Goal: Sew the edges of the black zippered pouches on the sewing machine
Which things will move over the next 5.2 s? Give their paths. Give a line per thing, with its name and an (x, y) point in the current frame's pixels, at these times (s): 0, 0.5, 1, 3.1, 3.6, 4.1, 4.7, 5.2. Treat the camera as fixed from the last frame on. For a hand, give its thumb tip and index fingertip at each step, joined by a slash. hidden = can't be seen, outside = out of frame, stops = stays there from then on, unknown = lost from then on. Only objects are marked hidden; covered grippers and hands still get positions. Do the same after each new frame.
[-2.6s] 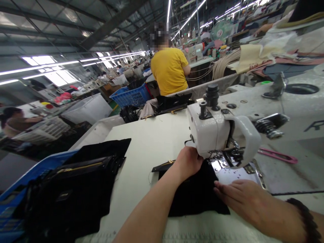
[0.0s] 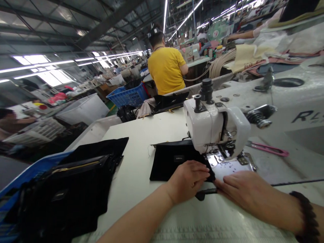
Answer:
black zippered pouch: (180, 161) (181, 161) (180, 161) (173, 151) (181, 201) (199, 208) (200, 223) (200, 219)
left hand: (207, 178)/(212, 178) (209, 179)/(213, 180) (210, 181)/(212, 180) (201, 161)/(203, 161) (199, 177)/(200, 168) (208, 188)/(204, 183) (175, 220)/(188, 218) (196, 233)/(202, 226)
right hand: (218, 188)/(219, 190) (222, 186)/(225, 190) (222, 187)/(217, 185) (233, 143)/(236, 158) unknown

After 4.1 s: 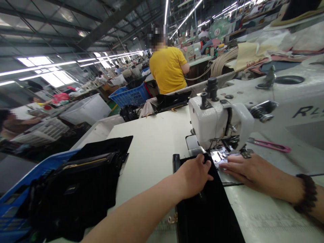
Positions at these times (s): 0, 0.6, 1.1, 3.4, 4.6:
black zippered pouch: (204, 201) (205, 212) (205, 209) (198, 172) (185, 140)
left hand: (211, 183)/(207, 178) (183, 208)/(195, 207) (203, 220)/(208, 214) (220, 212)/(223, 205) (201, 162)/(205, 155)

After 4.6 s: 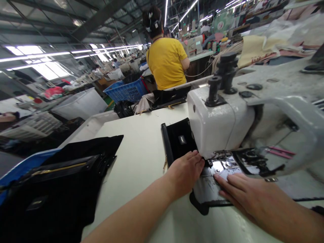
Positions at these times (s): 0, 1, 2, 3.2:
black zippered pouch: (182, 143) (179, 140) (188, 200) (184, 194)
left hand: (199, 170)/(205, 162) (195, 164)/(195, 158) (206, 205)/(215, 188) (225, 225)/(225, 205)
right hand: (225, 193)/(215, 180) (224, 190)/(215, 178) (247, 212)/(224, 203) (275, 229)/(238, 220)

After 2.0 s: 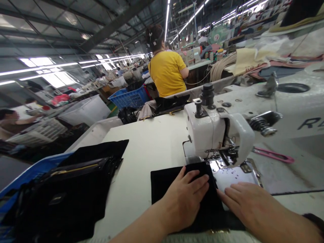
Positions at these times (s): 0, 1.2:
black zippered pouch: (187, 196) (184, 190)
left hand: (203, 199)/(211, 185) (219, 214)/(219, 199)
right hand: (238, 205)/(219, 198) (258, 215)/(229, 210)

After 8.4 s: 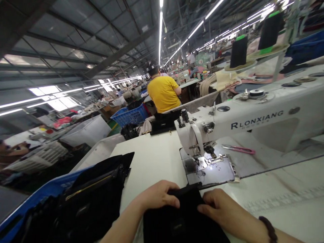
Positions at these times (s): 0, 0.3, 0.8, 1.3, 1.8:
black zippered pouch: (180, 219) (181, 211) (184, 219) (185, 218) (184, 208)
left hand: (183, 206)/(185, 199) (188, 175)/(188, 183) (192, 185)/(193, 182) (196, 189)/(197, 185) (190, 173)/(192, 177)
right hand: (198, 208)/(210, 215) (201, 201)/(213, 213) (200, 200)/(218, 210) (200, 197)/(221, 210) (202, 196)/(217, 209)

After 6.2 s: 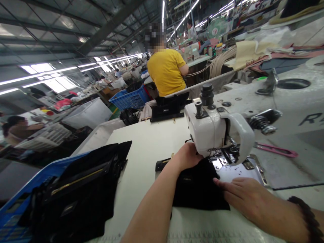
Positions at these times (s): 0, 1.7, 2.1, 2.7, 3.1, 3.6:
black zippered pouch: (191, 183) (186, 175) (186, 175) (185, 174) (185, 173) (182, 159)
left hand: (204, 157)/(208, 153) (219, 196)/(222, 192) (220, 200)/(223, 191) (221, 203)/(221, 194) (219, 200)/(221, 191) (212, 179)/(214, 174)

